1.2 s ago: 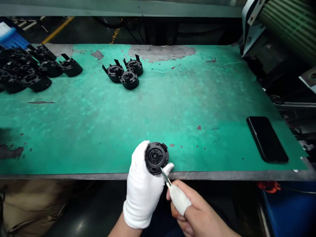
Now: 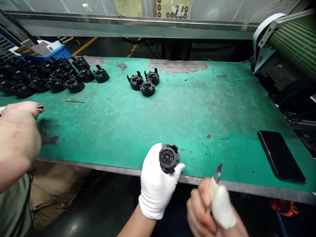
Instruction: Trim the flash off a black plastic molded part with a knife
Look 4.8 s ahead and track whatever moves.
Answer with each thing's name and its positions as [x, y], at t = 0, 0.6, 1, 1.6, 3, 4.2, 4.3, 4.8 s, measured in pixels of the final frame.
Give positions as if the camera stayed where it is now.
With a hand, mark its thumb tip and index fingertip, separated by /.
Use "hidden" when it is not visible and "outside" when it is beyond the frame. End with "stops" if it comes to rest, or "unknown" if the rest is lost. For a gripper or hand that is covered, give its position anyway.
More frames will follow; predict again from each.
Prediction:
round black plastic molded part: [169, 159] [164, 150] [164, 150] [164, 150] [168, 182] [167, 181] [167, 182] [175, 198]
small trimming knife: [214, 184] [189, 154] [183, 152] [187, 147] [188, 190] [188, 198] [182, 200] [189, 184]
left hand: [178, 166]/[159, 147] [176, 161]/[153, 135] [174, 154]/[156, 135] [175, 157]/[155, 135] [167, 183]/[165, 171] [170, 186]/[167, 170] [167, 187]/[165, 171] [178, 198]/[166, 171]
right hand: [218, 177]/[205, 200] [196, 159]/[185, 152] [196, 152]/[183, 148] [194, 155]/[183, 149] [194, 190]/[180, 194] [176, 205]/[172, 186] [175, 205]/[172, 178] [184, 190]/[174, 189]

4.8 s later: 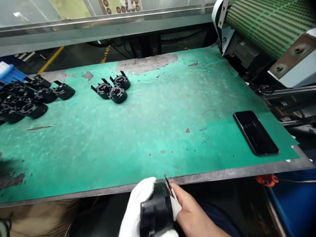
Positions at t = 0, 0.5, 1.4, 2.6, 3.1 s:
round black plastic molded part: [157, 211] [149, 194] [148, 197] [149, 198] [148, 199]
small trimming knife: [171, 190] [165, 193] [165, 192] [162, 190] [163, 189]
left hand: [161, 208]/[145, 183] [157, 193]/[152, 183] [157, 193]/[152, 189] [157, 194]/[158, 200] [155, 197]/[155, 200]
right hand: [165, 200]/[158, 198] [168, 197]/[163, 212] [168, 194]/[170, 212] [165, 193]/[160, 206] [165, 192]/[171, 208]

